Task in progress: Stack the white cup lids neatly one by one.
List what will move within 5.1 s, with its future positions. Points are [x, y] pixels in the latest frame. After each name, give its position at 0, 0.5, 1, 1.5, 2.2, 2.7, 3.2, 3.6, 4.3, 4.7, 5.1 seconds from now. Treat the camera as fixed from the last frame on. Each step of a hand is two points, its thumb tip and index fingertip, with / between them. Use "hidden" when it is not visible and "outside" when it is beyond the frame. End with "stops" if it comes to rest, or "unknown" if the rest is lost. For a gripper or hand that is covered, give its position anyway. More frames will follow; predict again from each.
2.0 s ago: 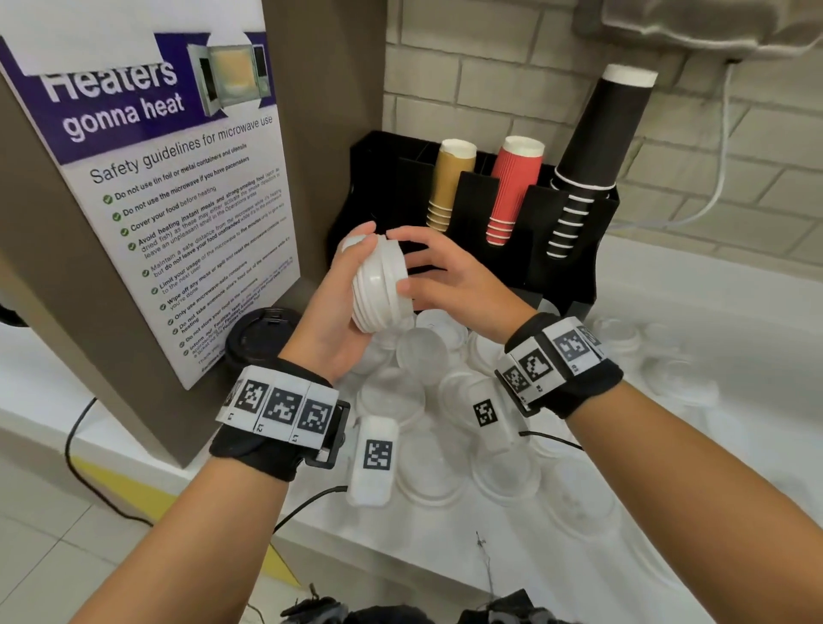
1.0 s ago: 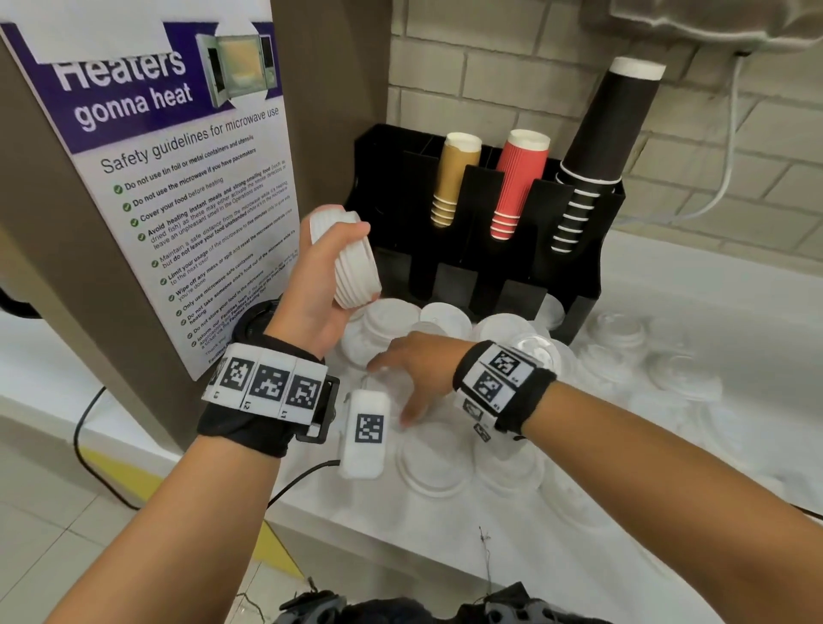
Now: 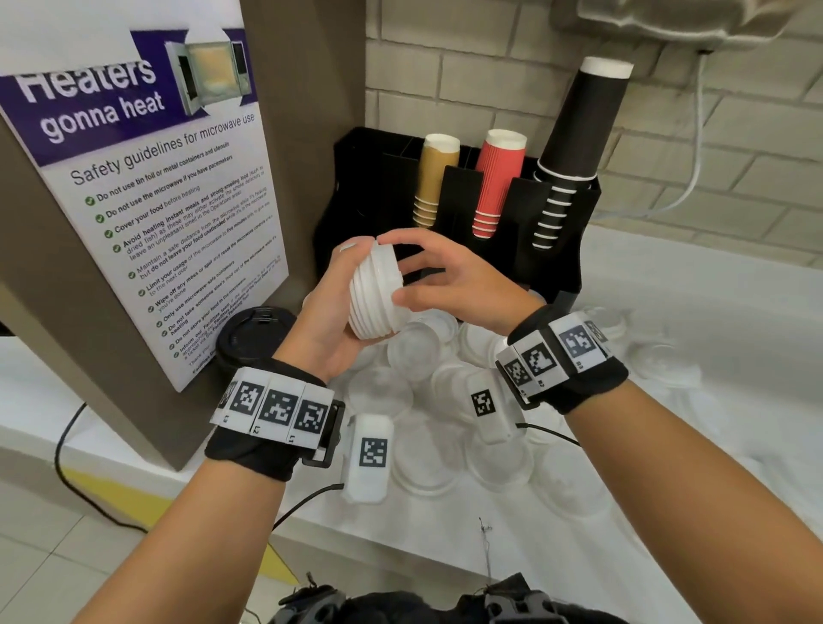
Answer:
stack of white lids: [370, 291] [363, 291] [324, 264] [317, 271] [370, 292] [355, 274] [299, 250] [310, 259] [366, 289] [372, 285] [350, 280]
white cup lid: [379, 392] [379, 392] [368, 387] [389, 313] [392, 289] hidden hidden hidden hidden hidden hidden
white cup lid: hidden hidden hidden [368, 395] [368, 395] [368, 395] [362, 396] [385, 288] [390, 284] [398, 282] hidden
left hand: [368, 241]/[386, 241] [382, 255]/[376, 245] [339, 230]/[331, 220] [332, 236]/[324, 226] [372, 246]/[381, 249] [374, 243]/[359, 232] [311, 215]/[303, 205] [327, 226]/[316, 215] [370, 245]/[375, 245] [389, 260]/[384, 244] [369, 256]/[354, 239]
right hand: [393, 293]/[379, 239] [377, 294]/[367, 236] [374, 428]/[356, 371] [388, 310]/[375, 282] [395, 299]/[385, 244] [396, 263]/[384, 234] [370, 432]/[329, 388] [388, 296]/[376, 253] [393, 303]/[385, 242] [393, 300]/[388, 233] [419, 458]/[391, 394]

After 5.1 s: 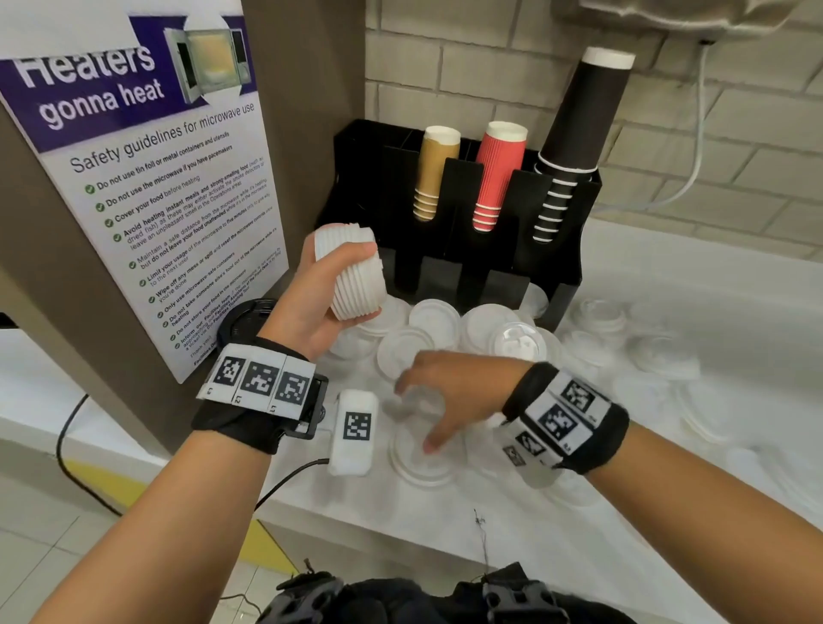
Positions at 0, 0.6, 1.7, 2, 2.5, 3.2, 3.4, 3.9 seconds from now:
stack of white lids: [351, 272] [348, 279] [326, 236] [292, 228] [300, 235] [363, 261] [362, 258] [326, 233]
white cup lid: [426, 450] [415, 364] hidden hidden hidden hidden hidden hidden
white cup lid: [385, 315] [385, 315] [385, 315] [385, 315] [364, 295] [397, 246] [396, 247] hidden
left hand: [371, 247]/[354, 230] [366, 256]/[355, 241] [340, 209]/[332, 188] [304, 199]/[296, 181] [316, 209]/[300, 188] [382, 240]/[368, 216] [381, 235]/[365, 213] [341, 212]/[325, 191]
right hand: [420, 448]/[392, 386] [407, 395]/[412, 334] [401, 224]/[392, 202] [385, 305]/[387, 280] [356, 309]/[356, 274] [398, 261]/[385, 209] [398, 264]/[388, 207] [378, 237]/[360, 220]

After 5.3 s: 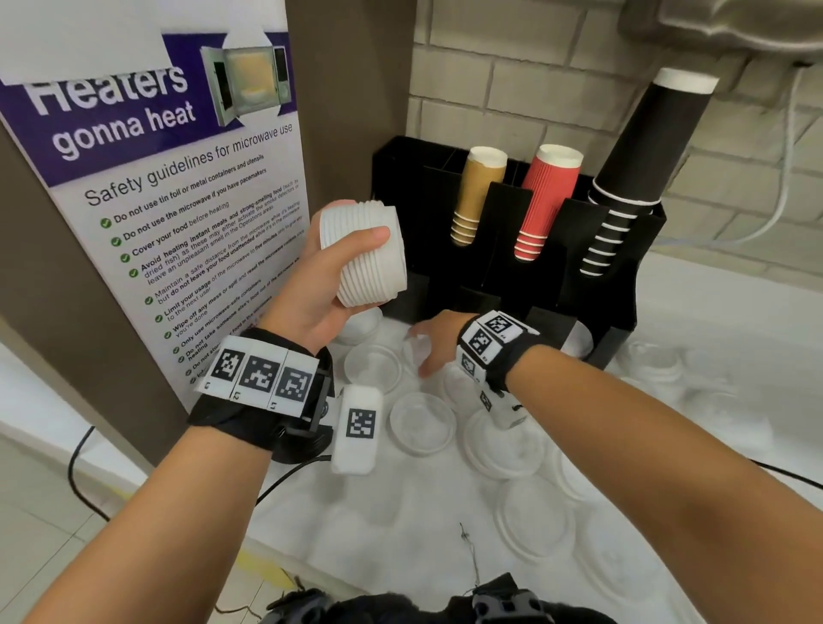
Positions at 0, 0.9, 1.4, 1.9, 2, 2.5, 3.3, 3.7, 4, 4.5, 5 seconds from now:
stack of white lids: [365, 253] [410, 294] [412, 294] [361, 265] [355, 261] [355, 266] [406, 296] [391, 290] [393, 305] [399, 305] [388, 301]
white cup lid: [419, 349] [449, 293] [447, 295] hidden hidden hidden hidden hidden hidden hidden hidden
small white cup lid: [488, 414] [488, 414] [488, 414] [488, 414] [467, 396] [469, 325] [559, 303] [486, 372] [476, 422] stops
small white cup lid: hidden hidden hidden hidden hidden hidden hidden hidden [500, 389] [474, 384] [435, 368]
left hand: [383, 235]/[364, 207] [430, 276]/[413, 246] [434, 284]/[415, 244] [382, 256]/[367, 223] [377, 253]/[362, 221] [374, 251]/[362, 224] [410, 284]/[430, 261] [389, 276]/[402, 255] [397, 292]/[399, 272] [400, 293]/[403, 269] [389, 288]/[390, 265]
right hand: [419, 374]/[410, 331] [454, 312]/[445, 245] [450, 312]/[443, 241] [433, 333]/[434, 312] [453, 397]/[443, 343] [453, 350]/[452, 290] [459, 323]/[473, 231] [462, 383]/[461, 321] [487, 429]/[471, 372] [477, 423]/[456, 365] [492, 406]/[480, 385]

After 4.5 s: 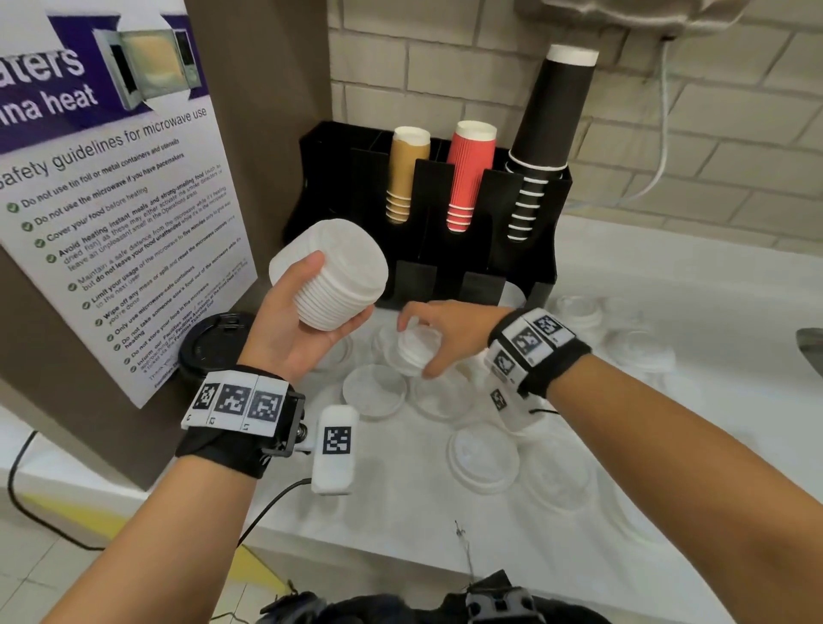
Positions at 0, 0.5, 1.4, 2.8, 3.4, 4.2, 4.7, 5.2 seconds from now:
stack of white lids: [332, 274] [321, 272] [374, 279] [391, 284] [380, 281] [413, 307] [426, 316] [429, 302]
small white cup lid: [418, 346] [380, 336] [380, 336] hidden hidden hidden hidden hidden
white cup lid: [482, 457] [482, 457] [502, 397] [460, 450] stops
white cup lid: hidden hidden hidden [510, 413] [497, 399] [509, 309] [462, 310] [464, 293]
left hand: [327, 258]/[334, 242] [316, 255]/[322, 240] [366, 259]/[379, 249] [384, 264]/[396, 256] [373, 262]/[384, 255] [416, 293]/[419, 279] [445, 305]/[434, 281] [443, 285]/[430, 265]
right hand: [423, 380]/[400, 332] [434, 362]/[422, 345] [504, 432]/[479, 370] [475, 417]/[507, 365] [470, 417]/[504, 372] [508, 314]/[505, 280] [462, 327]/[457, 265] [456, 317]/[455, 246]

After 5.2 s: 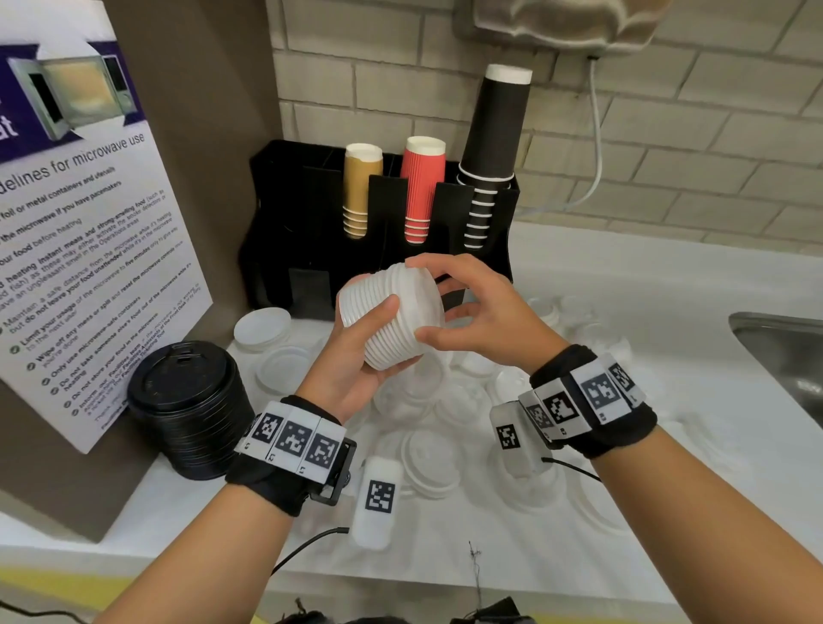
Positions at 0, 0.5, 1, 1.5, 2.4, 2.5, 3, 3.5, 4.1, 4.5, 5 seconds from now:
stack of white lids: [390, 316] [392, 315] [349, 308] [341, 306] [336, 312] [335, 310] [356, 321] [373, 324] [361, 313] [344, 302] [368, 319]
white cup lid: [422, 306] [402, 297] hidden hidden hidden hidden hidden hidden hidden hidden hidden
white cup lid: hidden hidden [425, 341] [411, 317] [407, 344] [405, 345] [433, 257] [383, 299] hidden hidden hidden
white cup lid: hidden hidden hidden hidden hidden hidden [414, 348] [414, 348] [414, 348] [404, 346] [429, 267]
left hand: [401, 299]/[388, 279] [359, 282]/[391, 285] [321, 289]/[338, 284] [308, 281]/[333, 279] [304, 286]/[327, 282] [301, 287]/[325, 282] [330, 298]/[347, 295] [344, 296]/[361, 293] [335, 288]/[355, 287] [315, 277]/[336, 276] [351, 292]/[364, 291]
right hand: [415, 329]/[410, 260] [389, 316]/[401, 267] [447, 346]/[415, 321] [419, 343]/[408, 289] [424, 368]/[419, 359] [416, 355]/[418, 356] [431, 216]/[418, 227] [385, 286]/[369, 260] [406, 280]/[399, 290] [419, 366]/[418, 356] [455, 238]/[430, 235]

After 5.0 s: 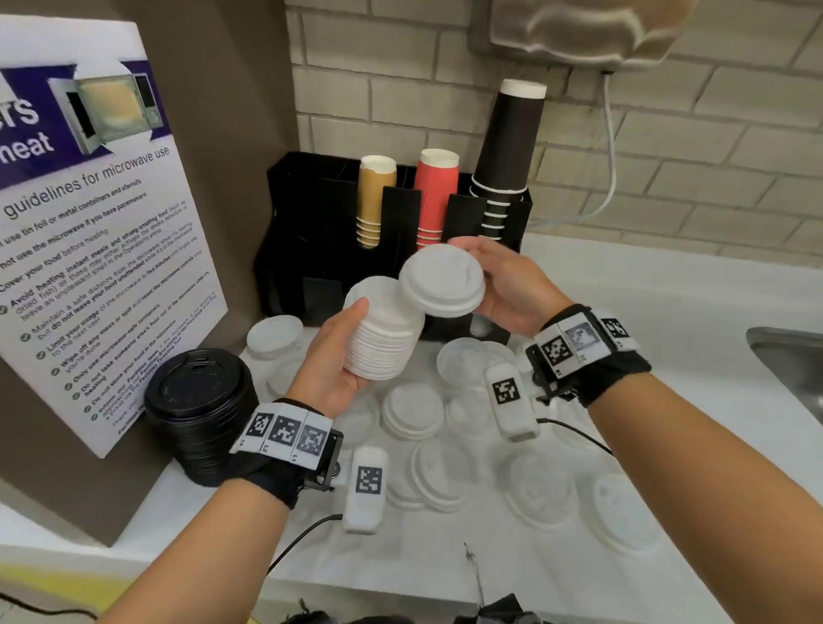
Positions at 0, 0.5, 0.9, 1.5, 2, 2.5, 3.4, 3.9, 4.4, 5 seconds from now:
stack of white lids: [381, 329] [424, 344] [443, 355] [486, 404] [655, 414] [675, 436] [587, 505] stops
white cup lid: [442, 279] [433, 309] [451, 320] hidden hidden hidden hidden hidden hidden hidden
white cup lid: [539, 488] [539, 488] [539, 488] [539, 488] [539, 488] [551, 495] [512, 414] [537, 438] [546, 449] [552, 438]
left hand: [364, 303]/[377, 301] [400, 308]/[414, 306] [426, 311]/[438, 311] [486, 341]/[500, 343] [556, 457]/[529, 394] [552, 541]/[555, 464] [518, 466]/[521, 380] [545, 489]/[538, 398] [555, 505]/[537, 404] [561, 491]/[546, 390]
right hand: [468, 250]/[443, 247] [441, 296]/[428, 271] [449, 314]/[441, 278] [521, 346]/[499, 349] [655, 371]/[630, 363] [632, 384]/[612, 377] [530, 429]/[520, 413] [569, 443]/[556, 414] [602, 464]/[602, 453] [611, 526]/[601, 470]

